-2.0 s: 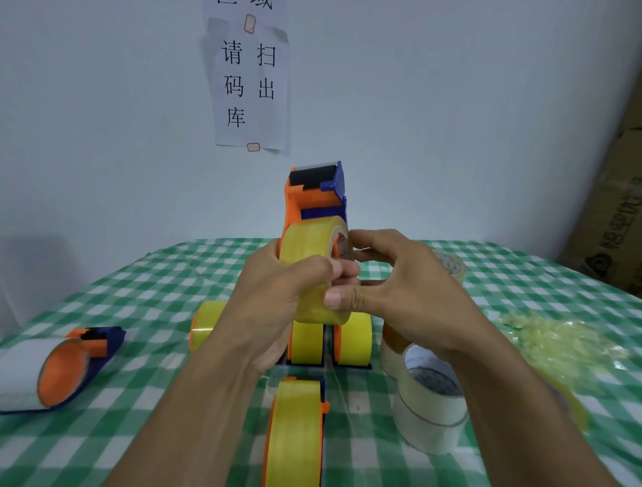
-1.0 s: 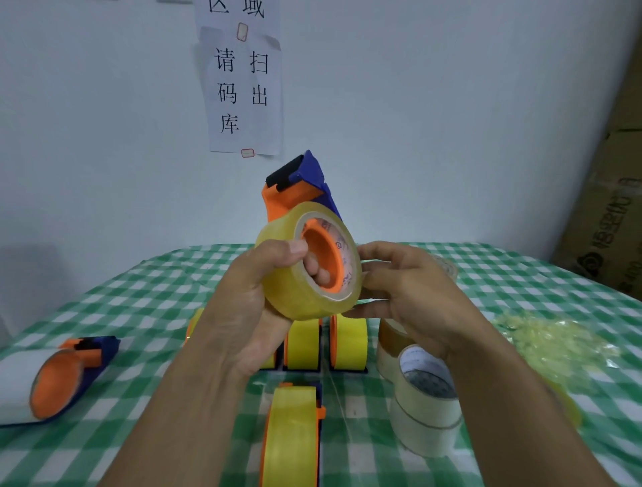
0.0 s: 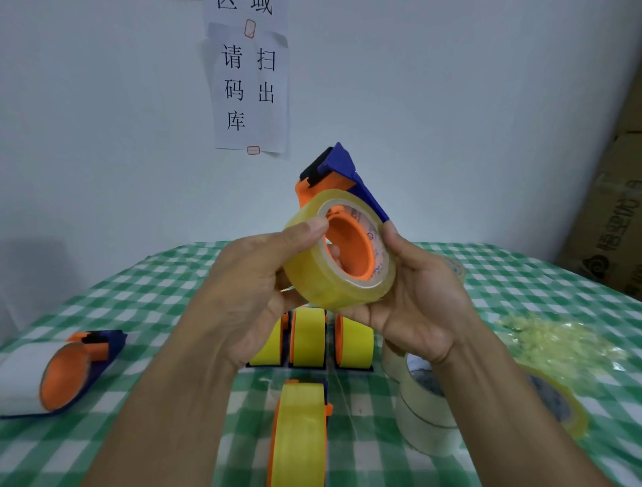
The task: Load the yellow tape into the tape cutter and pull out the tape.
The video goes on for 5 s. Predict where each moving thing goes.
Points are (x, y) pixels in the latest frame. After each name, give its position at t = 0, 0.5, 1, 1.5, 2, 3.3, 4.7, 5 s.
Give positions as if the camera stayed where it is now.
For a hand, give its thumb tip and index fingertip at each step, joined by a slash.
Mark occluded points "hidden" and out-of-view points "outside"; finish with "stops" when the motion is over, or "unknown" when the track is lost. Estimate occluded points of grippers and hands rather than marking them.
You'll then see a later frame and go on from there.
orange and blue tape cutter: (339, 206) (339, 209) (333, 232) (330, 230) (327, 229) (331, 230) (343, 239) (340, 236)
yellow tape roll: (340, 250) (333, 260) (333, 282) (328, 283) (322, 283) (326, 283) (347, 301) (345, 301)
left hand: (327, 231)/(334, 242) (350, 251)/(350, 250) (369, 266)/(357, 265) (318, 247)/(350, 255) (316, 258)/(349, 274) (318, 258)/(355, 276) (344, 246)/(363, 281) (343, 250)/(359, 280)
right hand: (380, 227)/(331, 235) (365, 238)/(323, 244) (345, 239)/(325, 274) (332, 296)/(337, 229) (329, 305)/(333, 237) (328, 285)/(334, 224) (360, 245)/(357, 254) (353, 254)/(346, 254)

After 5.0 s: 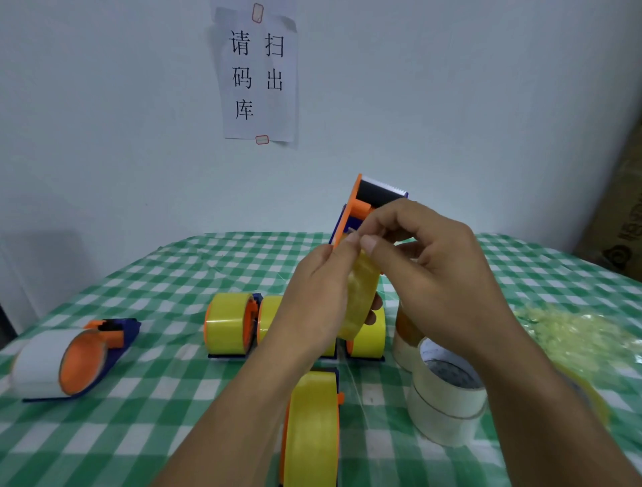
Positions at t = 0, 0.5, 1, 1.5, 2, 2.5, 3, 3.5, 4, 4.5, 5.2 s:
orange and blue tape cutter: (353, 223) (360, 224) (371, 227) (363, 225) (360, 222) (379, 231) (377, 237) (370, 239) (358, 235) stops
yellow tape roll: (358, 289) (365, 285) (367, 286) (360, 285) (357, 283) (372, 290) (368, 299) (365, 301) (355, 293) stops
left hand: (356, 237)/(372, 268) (364, 235)/(374, 262) (372, 240)/(390, 265) (357, 262)/(383, 265) (370, 238)/(383, 258) (386, 282)/(394, 267) (384, 253)/(401, 276) (361, 230)/(391, 260) (348, 232)/(386, 260) (349, 235)/(387, 266) (373, 241)/(385, 272)
right hand: (366, 240)/(360, 240) (374, 243)/(373, 254) (384, 178)/(390, 201) (372, 162)/(384, 181) (373, 165)/(385, 178) (395, 150)/(400, 163) (395, 156)/(398, 167) (374, 158)/(382, 167) (361, 154)/(380, 168) (362, 153)/(383, 166) (352, 156)/(364, 171)

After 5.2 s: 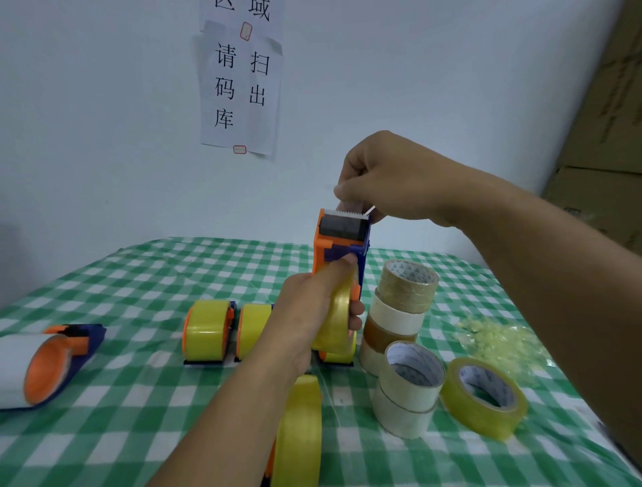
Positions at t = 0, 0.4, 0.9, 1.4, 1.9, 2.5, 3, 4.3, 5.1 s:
orange and blue tape cutter: (341, 254) (343, 252) (350, 251) (354, 237) (363, 238) (375, 252) (375, 244) (290, 269) outside
yellow tape roll: (336, 307) (339, 305) (342, 302) (341, 287) (361, 300) (376, 316) (377, 311) (320, 344) (204, 465)
small scrap of clear tape: hidden hidden hidden hidden hidden hidden hidden (382, 197) (310, 237)
left hand: (357, 260)/(364, 287) (365, 269)/(368, 286) (367, 269)/(368, 292) (316, 279)/(345, 274) (350, 279)/(361, 249) (350, 293)/(364, 263) (345, 291)/(357, 252) (274, 322)/(281, 298) (188, 453)/(206, 448)
right hand: (344, 188)/(353, 201) (360, 182)/(358, 195) (366, 174)/(365, 182) (376, 154)/(372, 159) (377, 151)/(376, 155) (378, 178)/(384, 183) (367, 198)/(376, 193) (371, 196)/(377, 195) (309, 233)/(306, 238)

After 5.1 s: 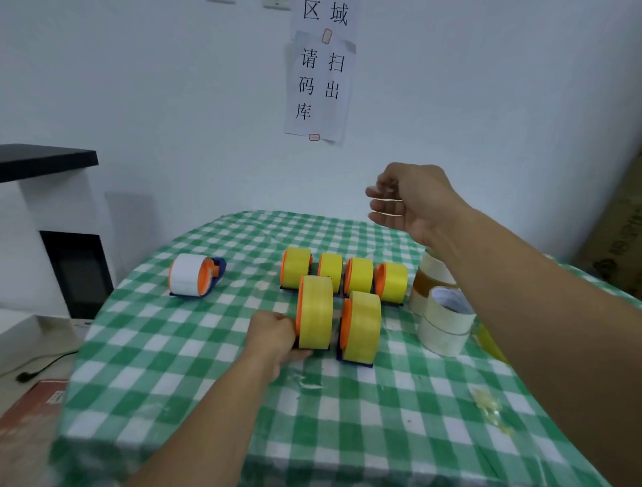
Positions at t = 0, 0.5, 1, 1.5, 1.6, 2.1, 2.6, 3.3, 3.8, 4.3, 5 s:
orange and blue tape cutter: (306, 321) (316, 321) (317, 322) (313, 324) (313, 324) (312, 324) (337, 347) stops
yellow tape roll: (315, 312) (323, 316) (325, 318) (321, 319) (321, 319) (321, 318) (337, 340) stops
small scrap of clear tape: (382, 188) (386, 187) (389, 186) (383, 189) (383, 189) (380, 191) (385, 212) (407, 238) (395, 244) (396, 251) (398, 258)
left hand: (292, 329)/(303, 328) (297, 330)/(304, 328) (299, 331)/(303, 330) (292, 330)/(298, 330) (293, 331)/(298, 331) (292, 332)/(296, 329) (369, 214)/(371, 234) (406, 248)/(415, 250) (392, 251)/(401, 248) (389, 254)/(395, 258) (392, 261)/(395, 263)
right hand: (382, 185)/(380, 188) (386, 184)/(384, 190) (389, 182)/(384, 186) (383, 184)/(379, 190) (383, 184)/(377, 190) (380, 186)/(374, 192) (384, 206)/(384, 212) (413, 241)/(403, 235) (413, 249)/(396, 242) (406, 255)/(396, 254) (401, 259)/(405, 250)

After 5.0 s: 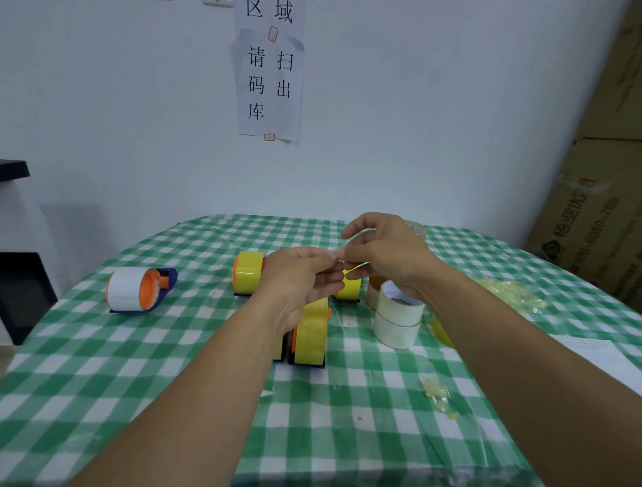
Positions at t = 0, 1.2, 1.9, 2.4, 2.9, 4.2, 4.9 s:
small scrap of clear tape: (338, 257) (336, 237) (336, 247) (339, 252) (336, 251) (396, 302) (435, 376)
left hand: (332, 260)/(336, 262) (319, 220)/(329, 241) (338, 254)/(342, 250) (335, 257)/(344, 254) (330, 260)/(333, 255) (398, 304)/(407, 308) (435, 386)/(443, 385)
right hand: (341, 257)/(344, 248) (343, 239)/(341, 235) (341, 249)/(342, 246) (346, 259)/(342, 253) (348, 256)/(343, 253) (399, 307)/(403, 306) (436, 382)/(442, 377)

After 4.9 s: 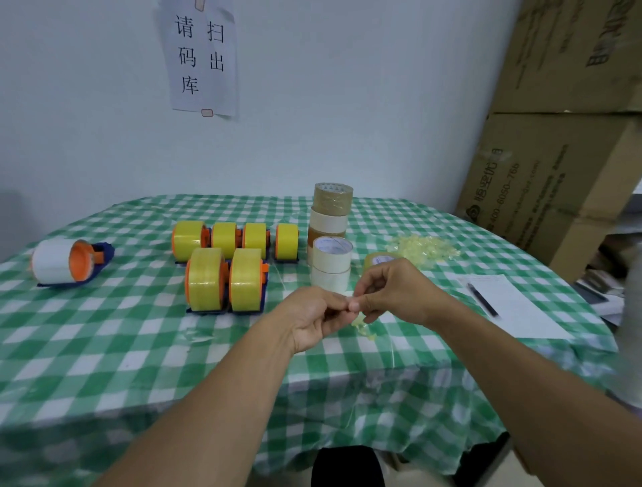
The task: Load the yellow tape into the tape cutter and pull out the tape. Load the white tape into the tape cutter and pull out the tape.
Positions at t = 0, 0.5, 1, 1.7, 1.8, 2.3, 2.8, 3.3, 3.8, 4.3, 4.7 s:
tape cutter with white roll: (67, 261) (67, 261) (67, 261) (67, 261) (67, 261) (67, 261) (67, 261) (82, 262) (76, 256) (95, 192) (170, 166)
left hand: (350, 309)/(357, 308) (337, 304)/(343, 307) (320, 297)/(323, 297) (299, 267)/(306, 267) (285, 255)/(291, 254) (203, 213)/(208, 212) (95, 223)/(92, 225) (48, 245)/(45, 246) (37, 233)/(46, 236) (57, 168)/(79, 172) (140, 146)/(164, 144)
right hand: (350, 304)/(356, 302) (354, 306)/(355, 313) (366, 308)/(351, 298) (331, 273)/(343, 273) (321, 262)/(328, 263) (249, 218)/(251, 221) (135, 229)/(151, 231) (87, 256)/(91, 259) (69, 246)/(69, 251) (90, 205)/(95, 197) (176, 147)/(194, 157)

